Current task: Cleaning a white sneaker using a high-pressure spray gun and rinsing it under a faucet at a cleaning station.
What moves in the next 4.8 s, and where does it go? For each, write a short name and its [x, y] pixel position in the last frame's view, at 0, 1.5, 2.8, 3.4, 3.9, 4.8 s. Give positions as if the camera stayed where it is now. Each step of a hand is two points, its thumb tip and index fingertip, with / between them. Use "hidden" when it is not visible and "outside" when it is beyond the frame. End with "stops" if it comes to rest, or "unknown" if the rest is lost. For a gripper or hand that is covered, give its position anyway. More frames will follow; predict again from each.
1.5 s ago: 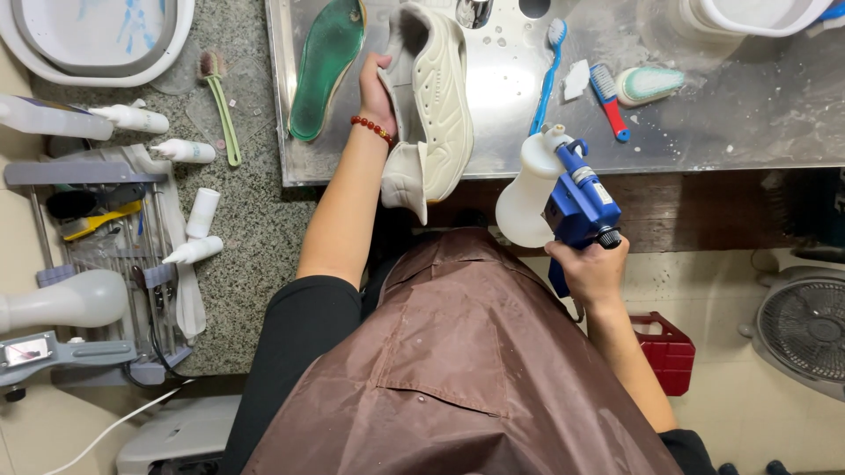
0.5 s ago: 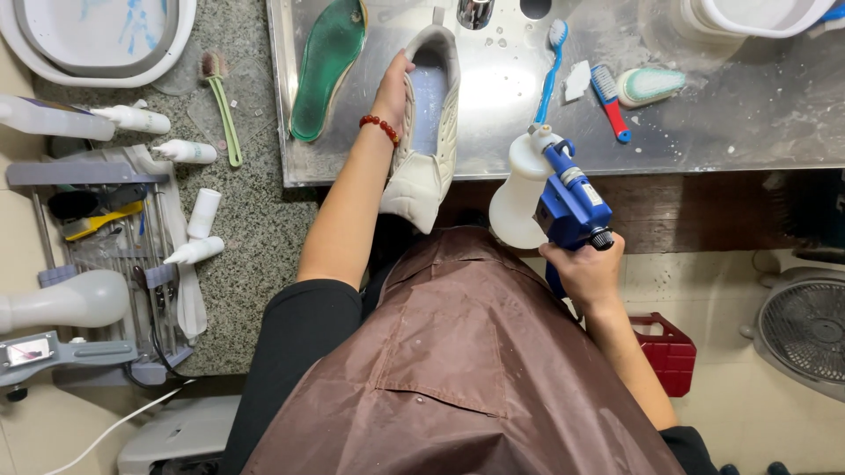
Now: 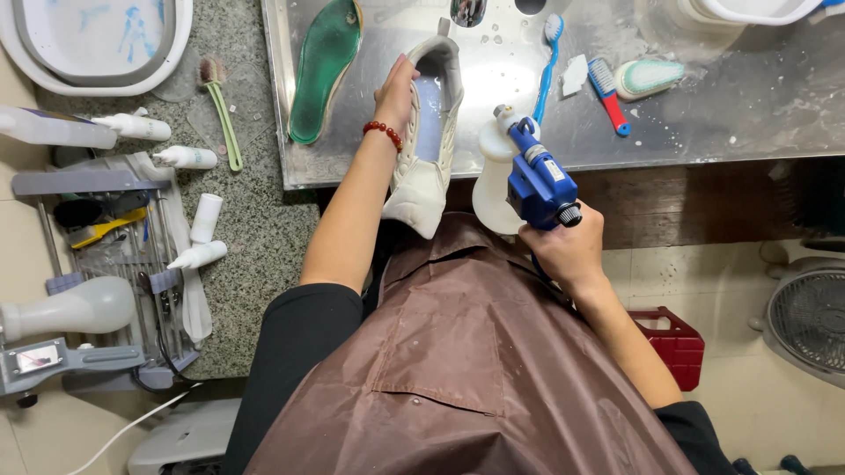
right hand: [526, 225]/[539, 213] [531, 223]/[540, 205] [528, 215]/[532, 205] [527, 219]/[533, 205] [527, 215]/[536, 203] [534, 212]/[541, 193]

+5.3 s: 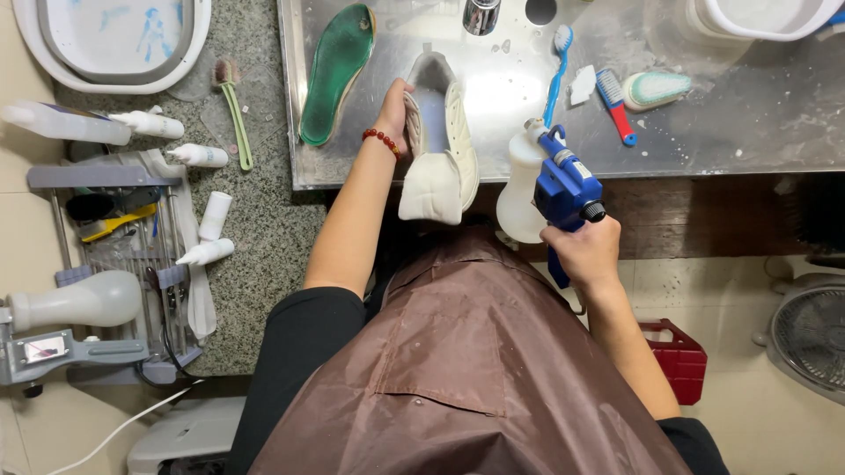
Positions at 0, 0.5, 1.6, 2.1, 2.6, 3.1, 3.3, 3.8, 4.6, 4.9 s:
white sneaker: [437, 137] [438, 154] [447, 157] [446, 156] [444, 160] [443, 158] [444, 159] [443, 157] [440, 155] [440, 150]
blue spray gun with white bottle: [557, 187] [555, 195] [510, 159] [513, 166] [517, 170] [511, 157] [509, 159] [511, 159] [553, 188] [556, 193]
left hand: [412, 83]/[422, 100] [415, 96]/[425, 108] [429, 75]/[435, 78] [428, 75]/[434, 76] [430, 81]/[436, 69] [431, 85]/[438, 67] [432, 85]/[438, 68] [431, 85]/[439, 68] [442, 68]/[444, 56] [437, 61]/[435, 55]
right hand: [549, 229]/[556, 215] [544, 235]/[552, 217] [506, 204]/[513, 194] [512, 209]/[523, 201] [517, 215]/[526, 206] [510, 203]/[517, 193] [509, 203]/[517, 193] [511, 204]/[520, 193] [541, 228]/[547, 215] [544, 235]/[554, 225]

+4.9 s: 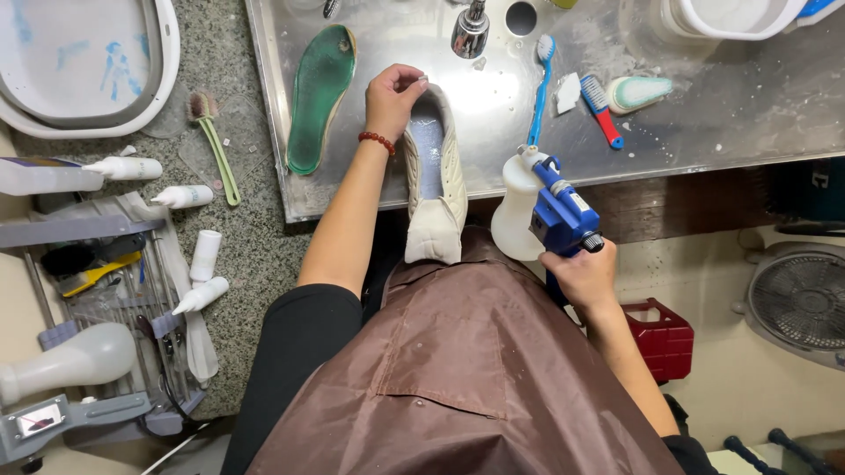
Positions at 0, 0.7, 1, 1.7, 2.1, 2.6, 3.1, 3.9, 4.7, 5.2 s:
white sneaker: [433, 172] [434, 175] [459, 144] [484, 119] [470, 102] [464, 98] [461, 89] [463, 70] [467, 70] [471, 70]
blue spray gun with white bottle: [553, 211] [564, 222] [601, 227] [606, 244] [591, 251] [588, 245] [610, 249] [605, 243] stops
left hand: [424, 84]/[421, 78] [435, 90]/[431, 94] [441, 155]/[445, 130] [475, 157]/[483, 119] [475, 146]/[481, 135] [472, 146]/[477, 142] [470, 132]/[475, 127] [478, 117]/[484, 110] stops
right hand: [544, 254]/[553, 243] [557, 263]/[560, 250] [589, 268]/[597, 256] [595, 287]/[608, 272] [591, 297]/[589, 269] [585, 286]/[592, 264] [602, 295]/[610, 266] [600, 286]/[612, 270] stops

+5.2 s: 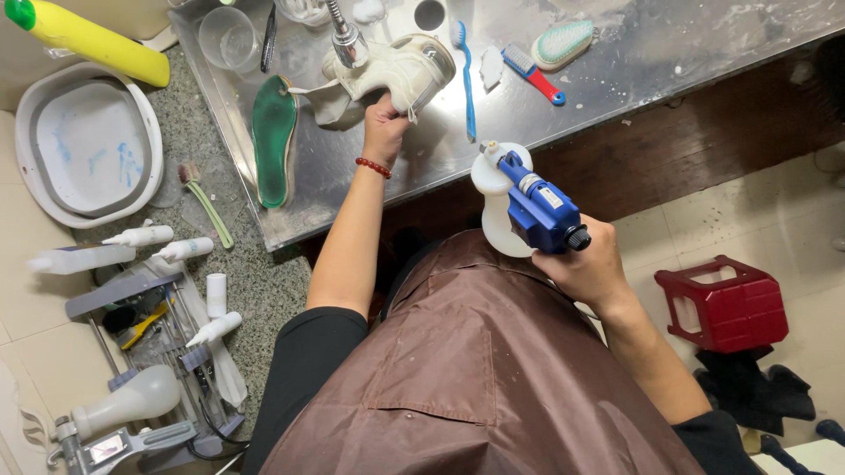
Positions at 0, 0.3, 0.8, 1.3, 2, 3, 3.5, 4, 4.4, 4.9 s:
white sneaker: [389, 79] [389, 80] [389, 79] [390, 77] [390, 77] [392, 78] [393, 78] [395, 82] [402, 117] [408, 131]
blue spray gun with white bottle: [531, 206] [528, 208] [526, 212] [521, 217] [527, 211] [524, 209] [527, 204] [551, 199] [565, 205] [564, 201]
left hand: [414, 117]/[418, 108] [412, 117]/[417, 106] [412, 116]/[416, 105] [412, 114]/[417, 99] [410, 115]/[414, 108] [410, 114]/[415, 101] [413, 114]/[417, 104] [413, 121]/[413, 102] [412, 118]/[398, 96] [359, 116]/[387, 120]
right hand: [538, 250]/[542, 230] [536, 252]/[542, 228] [535, 256]/[540, 232] [530, 259]/[532, 239] [535, 254]/[540, 232] [533, 251]/[538, 229] [534, 247]/[540, 221] [547, 246]/[557, 222] [561, 252]/[566, 230] [560, 252]/[565, 230]

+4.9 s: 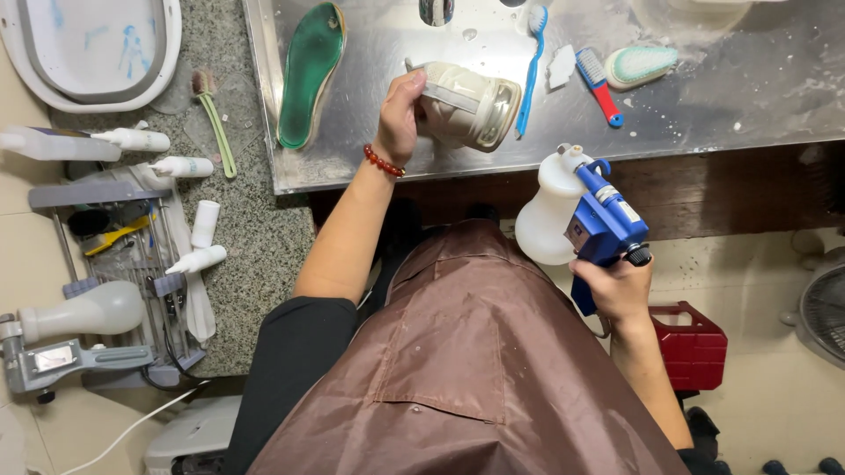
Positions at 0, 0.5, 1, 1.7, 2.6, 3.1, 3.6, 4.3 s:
white sneaker: [462, 106] [464, 119] [427, 79] [426, 114] [415, 117] [411, 99] [411, 85] [450, 104]
blue spray gun with white bottle: [591, 216] [592, 217] [589, 219] [579, 220] [568, 222] [580, 224] [583, 226] [574, 229]
left hand: [417, 76]/[443, 87] [410, 76]/[446, 87] [464, 146]/[443, 137] [437, 156]/[433, 132] [397, 132]/[414, 137] [478, 145]/[460, 125] [497, 129]/[486, 105] [450, 55]/[441, 60]
right hand: [575, 264]/[585, 245] [576, 264]/[588, 241] [571, 266]/[584, 240] [561, 265]/[571, 245] [554, 266]/[558, 249] [563, 270]/[575, 247] [564, 274]/[578, 248] [554, 275]/[568, 249]

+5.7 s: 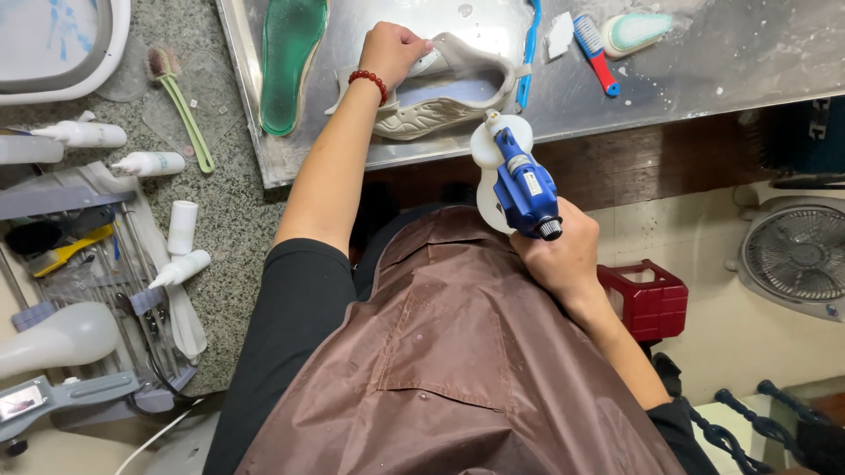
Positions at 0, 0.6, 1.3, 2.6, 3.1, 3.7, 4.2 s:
white sneaker: [438, 92] [436, 91] [435, 89] [435, 94] [424, 87] [420, 86] [427, 86]
blue spray gun with white bottle: [519, 185] [518, 181] [521, 175] [564, 192] [555, 200] [549, 201] [548, 204]
left hand: [431, 44]/[422, 47] [430, 45]/[423, 49] [430, 45]/[423, 50] [442, 58]/[439, 51] [439, 98]/[448, 112] [436, 120]/[447, 123] [426, 60]/[421, 54]
right hand: [520, 227]/[525, 212] [519, 225]/[523, 209] [520, 220]/[525, 199] [554, 237]/[567, 232] [551, 244]/[558, 230] stops

